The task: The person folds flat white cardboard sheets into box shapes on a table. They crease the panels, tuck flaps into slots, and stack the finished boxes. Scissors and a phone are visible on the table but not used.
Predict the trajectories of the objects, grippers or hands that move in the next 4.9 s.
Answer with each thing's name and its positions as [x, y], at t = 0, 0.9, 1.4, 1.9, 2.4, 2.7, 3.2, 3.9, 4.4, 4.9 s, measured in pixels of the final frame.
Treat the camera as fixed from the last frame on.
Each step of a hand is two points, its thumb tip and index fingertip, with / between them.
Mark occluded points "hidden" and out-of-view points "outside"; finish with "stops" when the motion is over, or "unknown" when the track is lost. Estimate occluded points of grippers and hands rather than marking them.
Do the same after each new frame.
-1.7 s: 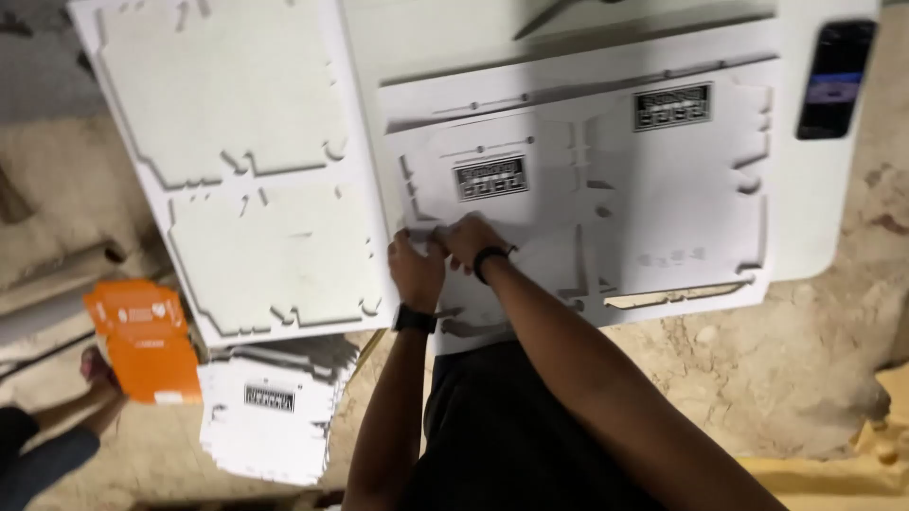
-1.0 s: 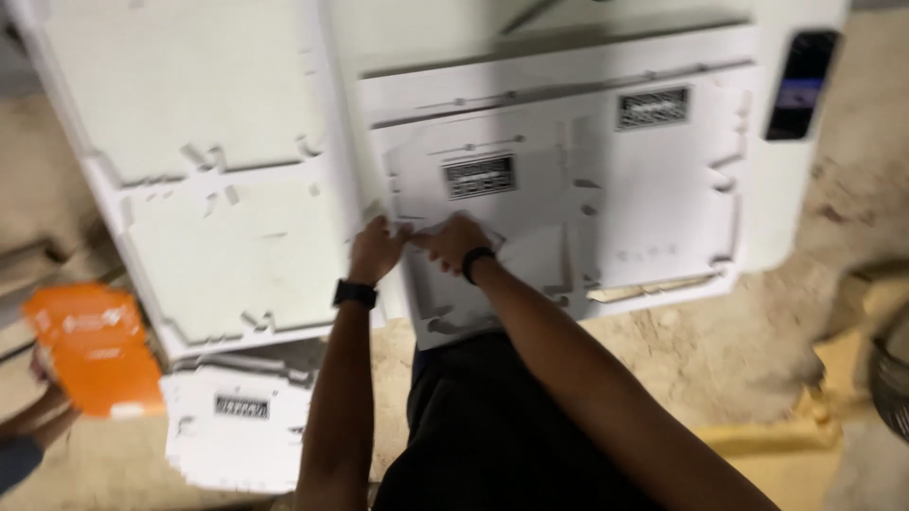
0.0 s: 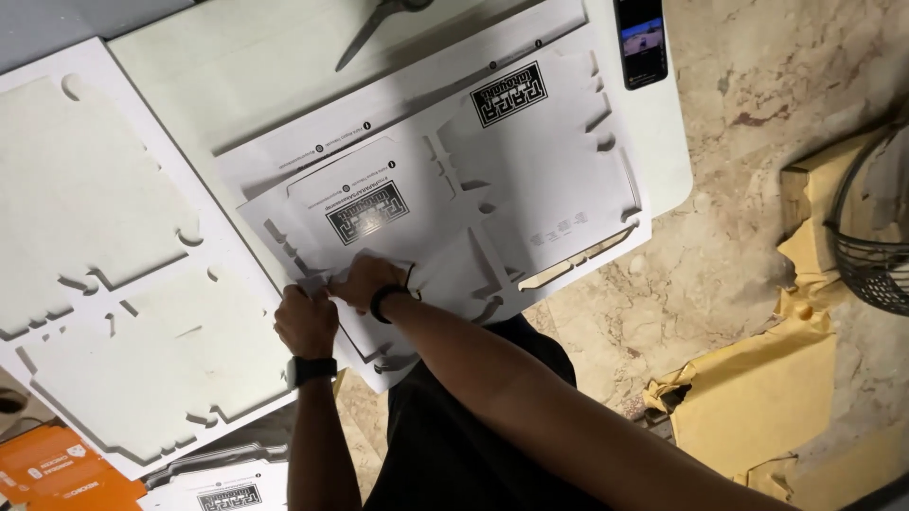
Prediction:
left hand: [322, 290]/[306, 295] [329, 277]/[320, 297] [338, 307]/[316, 308] [345, 304]/[326, 301] [331, 321]/[307, 315] [334, 311]/[309, 303] [436, 205]/[361, 182] [441, 194]/[351, 176] [463, 226]/[380, 180] [461, 222]/[382, 180]
right hand: [318, 284]/[348, 304] [327, 285]/[349, 307] [343, 299]/[361, 314] [350, 308]/[362, 312] [340, 320]/[355, 321] [408, 250]/[409, 242] [460, 191]/[475, 184] [450, 209]/[469, 212] [464, 203]/[465, 192] [462, 214]/[465, 207]

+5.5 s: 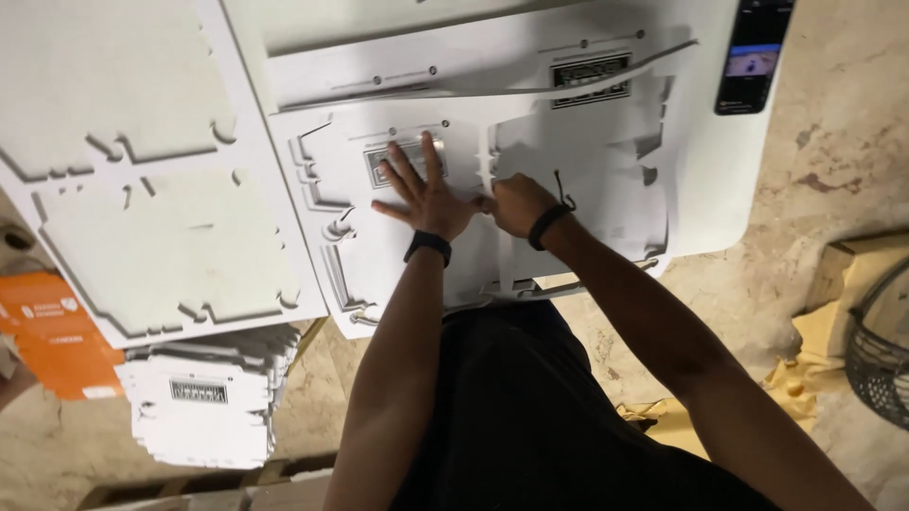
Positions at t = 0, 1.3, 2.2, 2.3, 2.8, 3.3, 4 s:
left hand: [485, 205]/[422, 133] [472, 220]/[434, 132] [336, 227]/[313, 194] [343, 245]/[314, 178] [329, 251]/[322, 199] [355, 302]/[318, 287] [348, 316]/[322, 312]
right hand: [479, 202]/[504, 210] [491, 198]/[508, 218] [490, 192]/[511, 188] [489, 192]/[506, 183] [553, 234]/[572, 212] [570, 308]/[583, 285] [625, 295]/[646, 233]

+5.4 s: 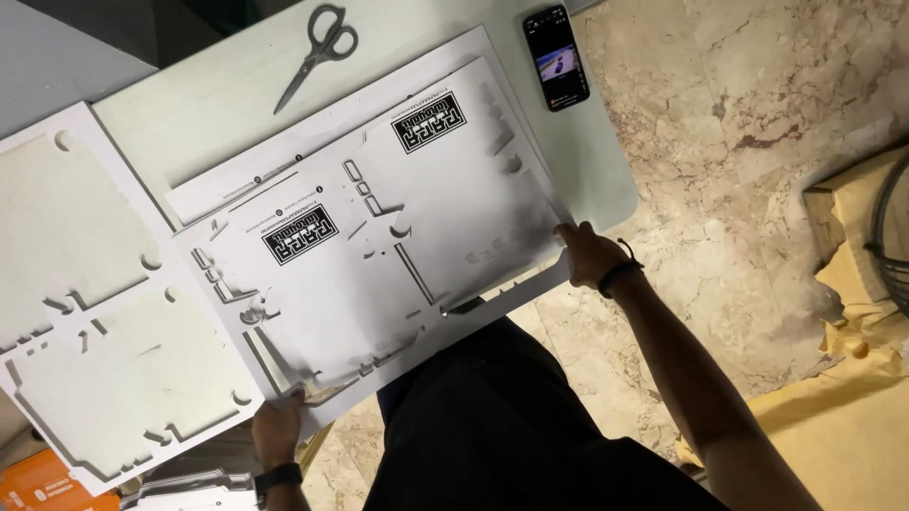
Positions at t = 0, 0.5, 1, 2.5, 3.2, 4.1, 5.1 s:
white cardboard offcut frame: [381, 227] [382, 230] [383, 238] [382, 238] [379, 235] [366, 232] [356, 252]
left hand: [302, 392]/[291, 406] [302, 381]/[276, 388] [275, 368]/[272, 383] [257, 328]/[237, 294] [247, 331]/[227, 299] [191, 384]/[190, 318] [109, 487]/[92, 406]
right hand: [582, 278]/[558, 235] [575, 281]/[554, 233] [564, 287]/[550, 236] [578, 266]/[557, 214] [521, 173]/[504, 153] [521, 185]/[503, 146] [525, 217]/[522, 179]

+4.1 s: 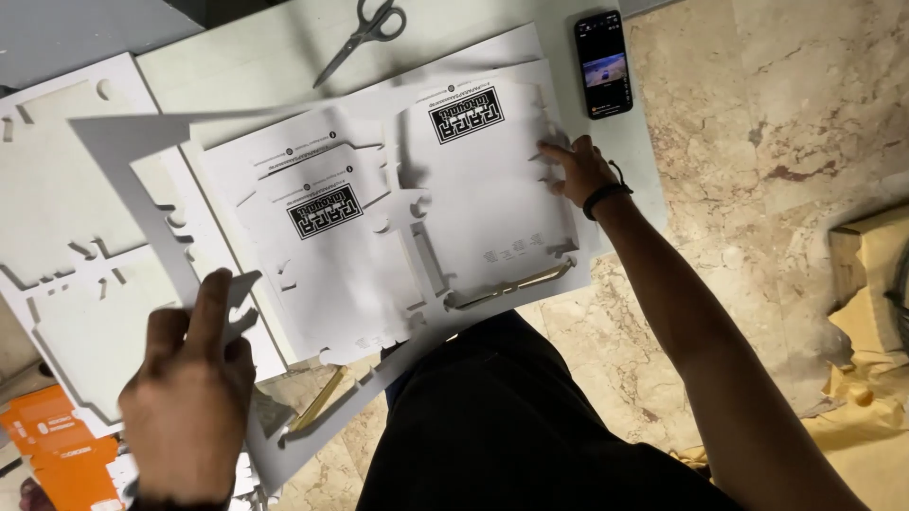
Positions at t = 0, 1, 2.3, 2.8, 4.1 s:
white cardboard offcut frame: [398, 216] [387, 234] [77, 318] [11, 351] [47, 294]
left hand: [217, 343]/[224, 278] [130, 432]/[124, 352] outside outside [103, 502]/[62, 490]
right hand: [553, 187]/[541, 146] [555, 221]/[557, 182] [319, 12]/outside [61, 51]/outside [27, 77]/[20, 106]

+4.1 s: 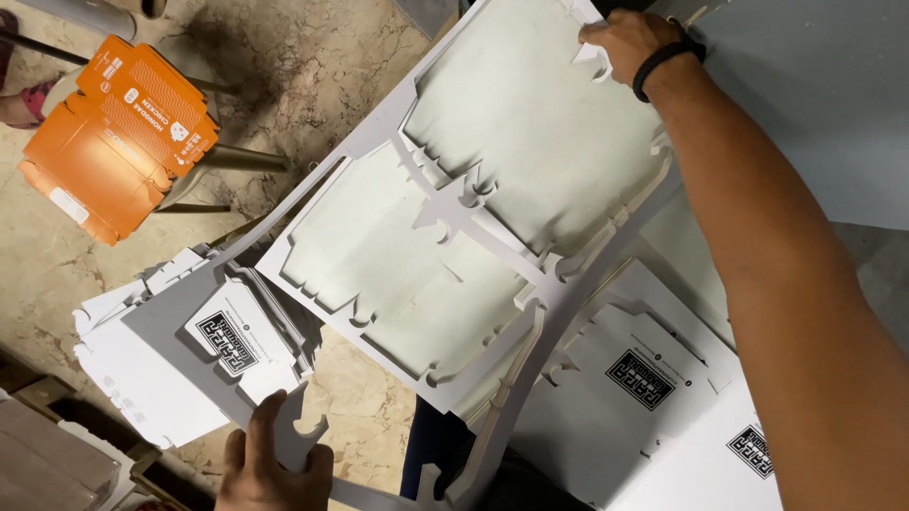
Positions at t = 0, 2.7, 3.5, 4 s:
white cardboard offcut frame: [447, 210] [491, 190] [478, 189] [461, 171]
left hand: [305, 454]/[282, 394] [385, 329]/[338, 301] [300, 268]/[272, 289] [309, 252]/[268, 283]
right hand: [630, 56]/[584, 41] [635, 56]/[603, 24] [633, 325]/[655, 306] outside

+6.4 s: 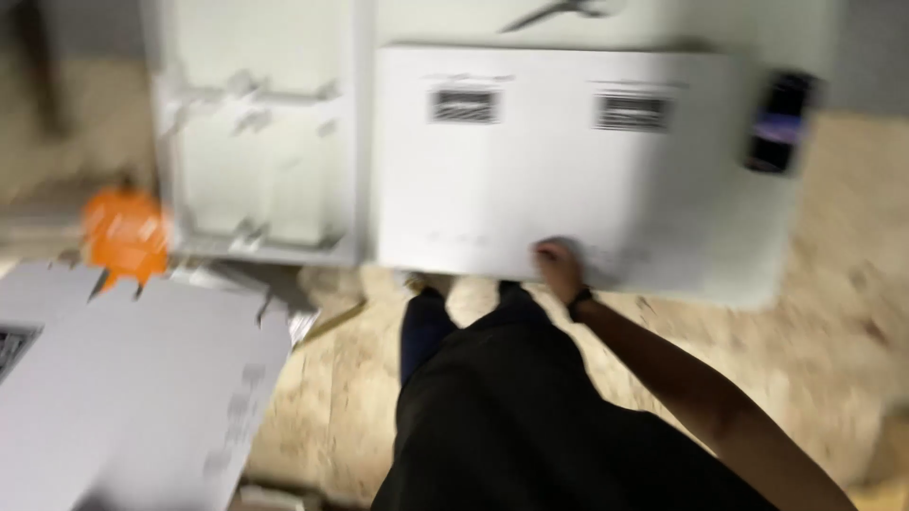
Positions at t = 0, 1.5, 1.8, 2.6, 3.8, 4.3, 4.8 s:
white die-cut box blanks: [128, 390] [100, 440] [138, 402] [164, 375] [194, 349] stops
white printed cardboard sheet with two logos: [547, 163] [547, 163] [547, 163] [547, 163] [547, 163] [539, 157] [532, 152]
left hand: [136, 412]/[140, 434] [76, 432]/[85, 431] [112, 400]/[112, 395] [278, 370]/[285, 347] [400, 253]/[382, 238] [370, 234]/[355, 228] [371, 245]/[364, 234]
right hand: [538, 253]/[535, 245] [439, 318]/[450, 303] [473, 341]/[486, 330] [501, 369]/[505, 361] [741, 287]/[743, 295] [669, 270]/[695, 256] [658, 256]/[695, 234]

